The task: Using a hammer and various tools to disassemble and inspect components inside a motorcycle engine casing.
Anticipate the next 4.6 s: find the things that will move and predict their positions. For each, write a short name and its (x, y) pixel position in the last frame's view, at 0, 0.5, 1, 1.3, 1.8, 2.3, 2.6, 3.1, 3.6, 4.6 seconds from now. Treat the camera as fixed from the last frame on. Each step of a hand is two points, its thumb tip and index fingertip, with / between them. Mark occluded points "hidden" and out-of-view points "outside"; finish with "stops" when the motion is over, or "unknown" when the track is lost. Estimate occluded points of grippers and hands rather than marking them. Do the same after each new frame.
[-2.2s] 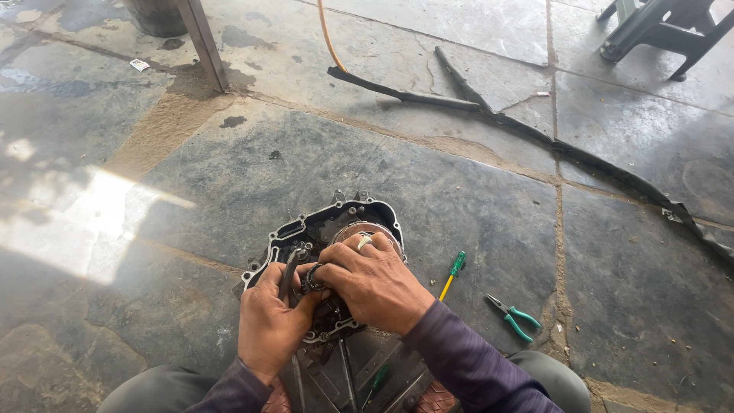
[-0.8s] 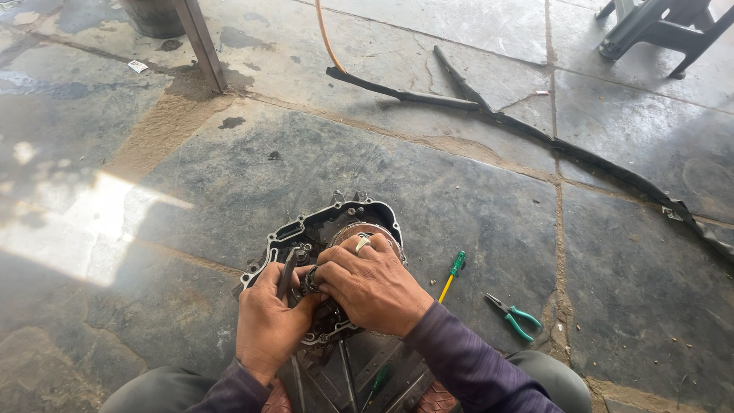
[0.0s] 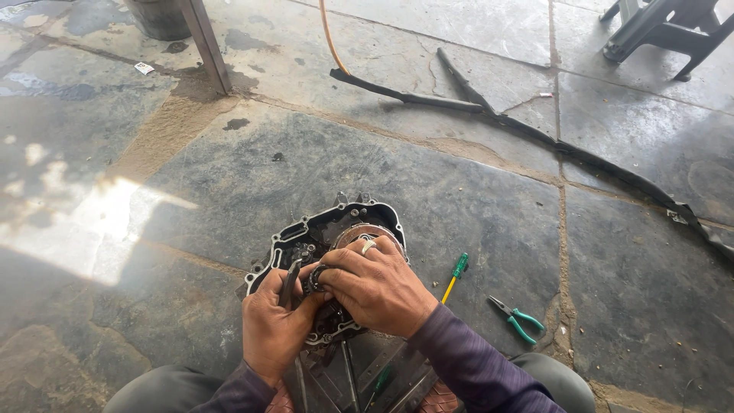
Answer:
dark steel chisel: (289, 283) (290, 290) (283, 291) (246, 271) (274, 275) (295, 291) (295, 285) (301, 280) (301, 275) (291, 274)
small round metal sleeve nut: (319, 278) (321, 277) (337, 258) (363, 240) (365, 246) (333, 275) (328, 275) stops
left hand: (325, 290)/(300, 299) (319, 289)/(305, 297) (330, 290)/(305, 276) (288, 265)/(260, 280) (306, 282)/(280, 288) (328, 291)/(309, 293) (329, 289)/(315, 269) (332, 289)/(311, 289) (327, 288)/(306, 290) (316, 295)/(297, 291)
right hand: (327, 292)/(322, 279) (322, 302)/(321, 282) (337, 282)/(340, 261) (370, 255)/(371, 241) (363, 261)/(370, 249) (323, 298)/(337, 279) (331, 296)/(335, 277) (337, 292)/(335, 275) (336, 295)/(332, 264) (326, 294)/(336, 275)

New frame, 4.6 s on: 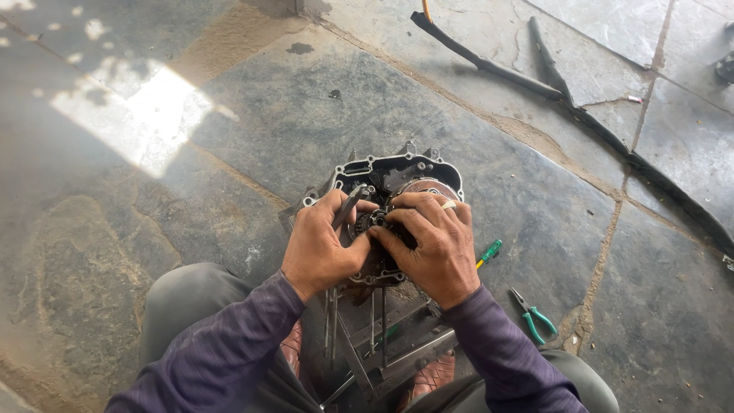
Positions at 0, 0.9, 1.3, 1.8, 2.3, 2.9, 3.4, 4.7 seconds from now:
left hand: (364, 235)/(348, 225) (353, 238)/(343, 228) stops
right hand: (376, 235)/(390, 219) (378, 235)/(388, 194) (378, 232)/(386, 207) (379, 238)/(383, 220) (367, 232)/(387, 224) (378, 234)/(388, 223) (366, 233)/(388, 211) (376, 237)/(384, 211)

